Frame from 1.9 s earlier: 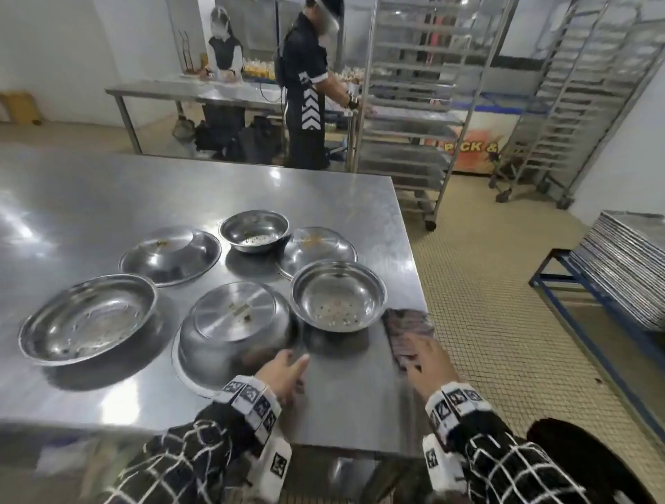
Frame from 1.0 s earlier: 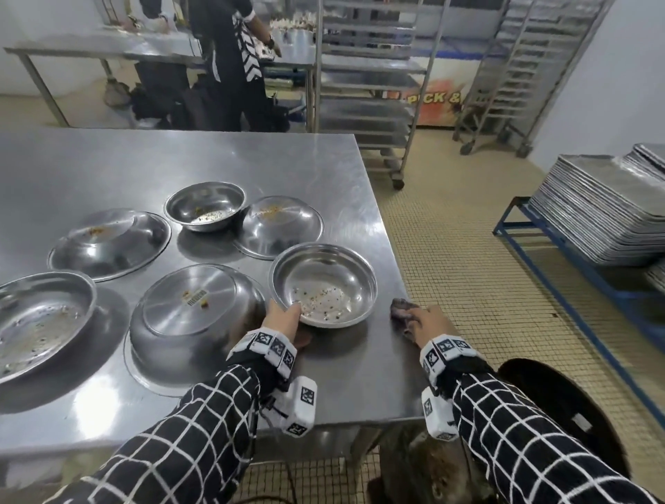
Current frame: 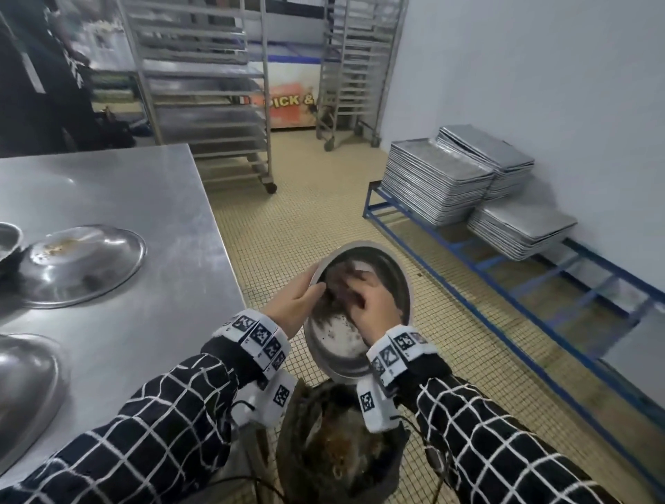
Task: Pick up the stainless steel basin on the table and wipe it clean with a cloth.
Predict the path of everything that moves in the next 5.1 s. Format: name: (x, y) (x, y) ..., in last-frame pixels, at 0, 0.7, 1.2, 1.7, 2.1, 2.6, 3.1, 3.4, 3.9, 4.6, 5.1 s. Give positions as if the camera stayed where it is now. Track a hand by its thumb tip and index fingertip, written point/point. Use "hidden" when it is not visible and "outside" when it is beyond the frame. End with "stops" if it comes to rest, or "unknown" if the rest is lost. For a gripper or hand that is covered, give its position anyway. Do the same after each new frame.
round stainless steel basin: (356, 310) (364, 279) (356, 235) (355, 226) (364, 208) (361, 218) (372, 239) (365, 217) (359, 210) (367, 204) (366, 235)
brownish-purple cloth: (341, 285) (369, 249) (358, 270) (379, 222) (356, 240) (364, 270) (359, 219) (339, 249) (368, 247) (337, 238) (414, 217)
left hand: (327, 277)/(338, 260) (343, 242)/(349, 227) (330, 224)/(348, 195) (336, 206)/(343, 188) (342, 188)/(347, 175) (341, 203)/(340, 187) (346, 202)/(344, 193) (336, 189)/(341, 176) (335, 187)/(333, 177) (337, 184)/(340, 172) (332, 203)/(338, 195)
right hand: (346, 297)/(339, 276) (379, 261)/(372, 250) (364, 281)/(356, 268) (384, 232)/(384, 218) (366, 256)/(355, 239) (369, 268)/(359, 261) (366, 233)/(360, 220) (346, 264)/(329, 248) (374, 249)/(368, 237) (337, 254)/(328, 237) (396, 237)/(416, 213)

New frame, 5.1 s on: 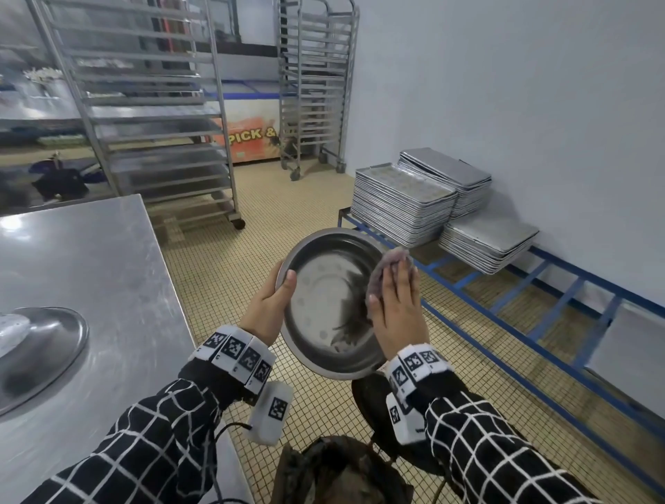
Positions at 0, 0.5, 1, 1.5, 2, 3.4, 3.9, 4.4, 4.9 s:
round stainless steel basin: (338, 302) (336, 309) (312, 280) (334, 285) (332, 277) (317, 271) (319, 283) (318, 283) (322, 304)
brownish-purple cloth: (388, 270) (403, 292) (387, 309) (305, 324) (301, 321) (386, 292) (294, 327) (292, 334) (364, 289)
left hand: (295, 270)/(302, 256) (307, 300)/(289, 263) (275, 287)/(270, 274) (288, 272)/(284, 252) (287, 263)/(283, 246) (296, 295)/(282, 270) (274, 268)/(266, 258) (275, 272)/(270, 255) (278, 279)/(273, 265)
right hand: (372, 294)/(389, 264) (391, 293)/(397, 296) (386, 300)/(380, 303) (298, 352)/(291, 324) (300, 347)/(289, 330) (374, 295)/(372, 289) (277, 355)/(277, 314) (287, 349)/(279, 323) (354, 314)/(361, 282)

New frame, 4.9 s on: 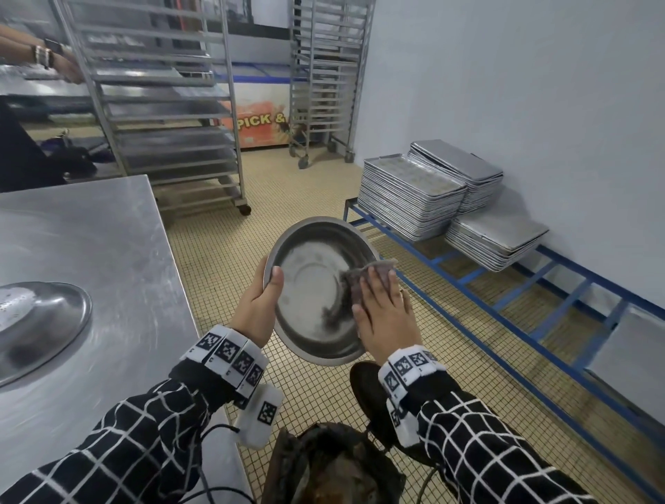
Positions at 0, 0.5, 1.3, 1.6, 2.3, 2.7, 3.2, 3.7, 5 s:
round stainless steel basin: (324, 291) (329, 315) (302, 284) (309, 273) (310, 286) (318, 301) (325, 256) (316, 278) (323, 314)
brownish-purple cloth: (367, 279) (386, 282) (344, 291) (283, 323) (352, 288) (381, 273) (380, 300) (292, 316) (378, 277)
left hand: (280, 264)/(276, 250) (285, 277)/(291, 274) (264, 278)/(263, 265) (262, 261)/(270, 258) (268, 251)/(275, 246) (275, 263)/(286, 265) (292, 275)/(284, 254) (273, 263)/(280, 253) (275, 276)/(294, 293)
right hand: (356, 303)/(365, 271) (379, 291)/(382, 286) (334, 302)/(335, 296) (282, 339)/(275, 309) (335, 310)/(348, 281) (370, 278)/(374, 283) (383, 273)/(375, 287) (277, 341)/(278, 336) (374, 277)/(373, 277)

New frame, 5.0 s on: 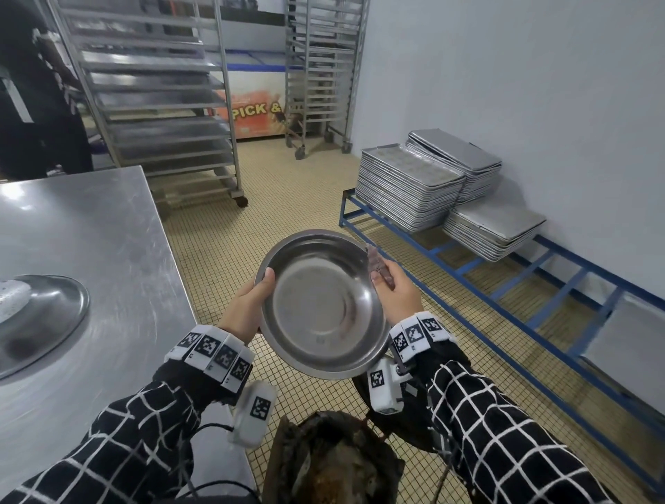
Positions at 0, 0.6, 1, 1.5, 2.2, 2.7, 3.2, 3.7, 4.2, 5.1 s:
round stainless steel basin: (323, 303) (339, 278) (332, 279) (328, 267) (327, 240) (322, 282) (330, 256) (316, 273) (332, 243) (281, 254)
brownish-purple cloth: (378, 266) (409, 265) (402, 247) (403, 252) (398, 261) (397, 272) (398, 279) (393, 273) (396, 271) (342, 313)
left hand: (274, 266)/(294, 284) (293, 269)/(294, 264) (263, 249)/(289, 266) (276, 251)/(282, 244) (283, 241)/(270, 225) (261, 257)/(286, 272) (291, 269)/(277, 259) (257, 261)/(275, 257) (291, 265)/(275, 252) (243, 257)/(228, 250)
right hand: (374, 267)/(373, 266) (396, 265)/(399, 268) (392, 248)/(398, 255) (390, 254)/(395, 258) (386, 261)/(394, 254) (384, 277)/(389, 275) (386, 279)/(393, 266) (380, 276)/(383, 274) (383, 269)/(389, 258) (348, 289)/(340, 302)

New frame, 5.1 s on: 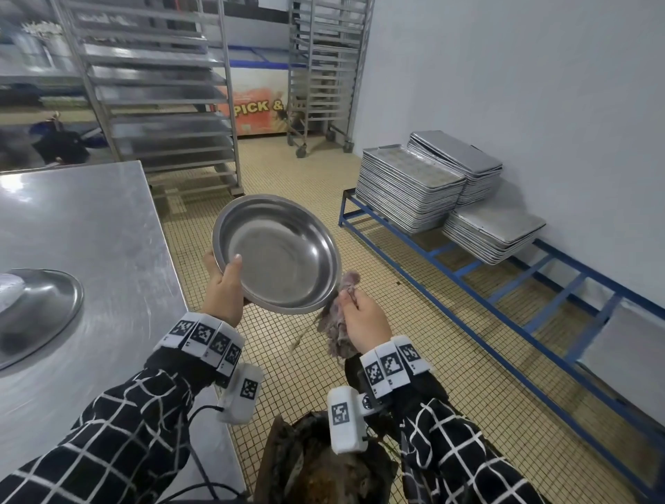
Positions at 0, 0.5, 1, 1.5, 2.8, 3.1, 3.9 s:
round stainless steel basin: (276, 254) (297, 277) (318, 310) (330, 277) (332, 266) (342, 273) (318, 301)
brownish-purple cloth: (337, 315) (308, 319) (376, 266) (341, 277) (359, 271) (383, 243) (345, 251)
left hand: (238, 256)/(223, 248) (259, 269)/(232, 248) (278, 267)/(285, 283) (283, 257)/(297, 263) (281, 247)/(298, 251) (284, 250)/(300, 255) (295, 256)/(300, 278)
right hand: (343, 291)/(335, 303) (310, 322)/(312, 316) (379, 268)/(378, 266) (314, 307)/(317, 269) (334, 289)/(351, 252) (364, 252)/(378, 216) (346, 269)/(349, 246)

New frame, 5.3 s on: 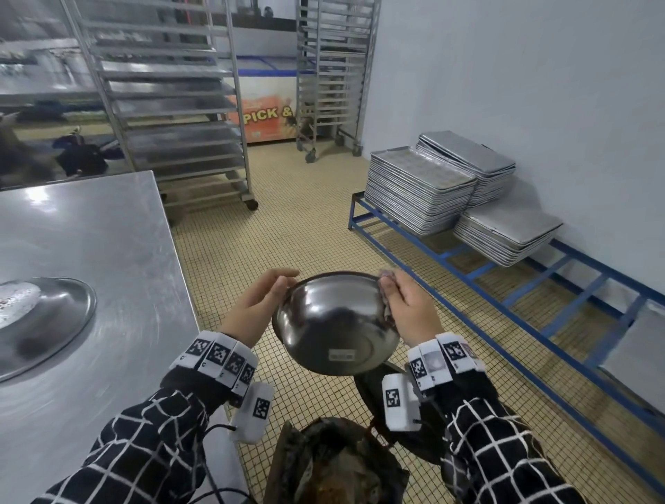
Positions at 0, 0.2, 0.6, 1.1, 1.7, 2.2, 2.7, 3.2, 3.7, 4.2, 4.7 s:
round stainless steel basin: (337, 322) (333, 328) (325, 314) (324, 308) (324, 284) (319, 322) (320, 305) (315, 308) (315, 301) (324, 331) (317, 329)
brownish-purple cloth: (387, 279) (364, 281) (344, 267) (354, 267) (396, 287) (344, 271) (357, 255) (348, 258) (382, 311) (340, 276) (338, 277)
left hand: (289, 283)/(304, 284) (300, 290)/(308, 305) (293, 273)/(304, 287) (301, 269)/(311, 286) (258, 258)/(277, 270) (286, 278)/(296, 295) (282, 267)/(300, 278) (291, 271)/(303, 287) (249, 272)/(268, 279) (287, 292)/(297, 297) (277, 284)/(289, 294)
right hand: (382, 277)/(373, 279) (363, 274)/(355, 274) (334, 291)/(336, 267) (330, 299)/(337, 267) (401, 260)/(391, 260) (342, 265)/(340, 265) (346, 285)/(354, 257) (329, 292)/(351, 256) (388, 287)/(378, 283) (335, 284)/(330, 278) (326, 314)/(332, 283)

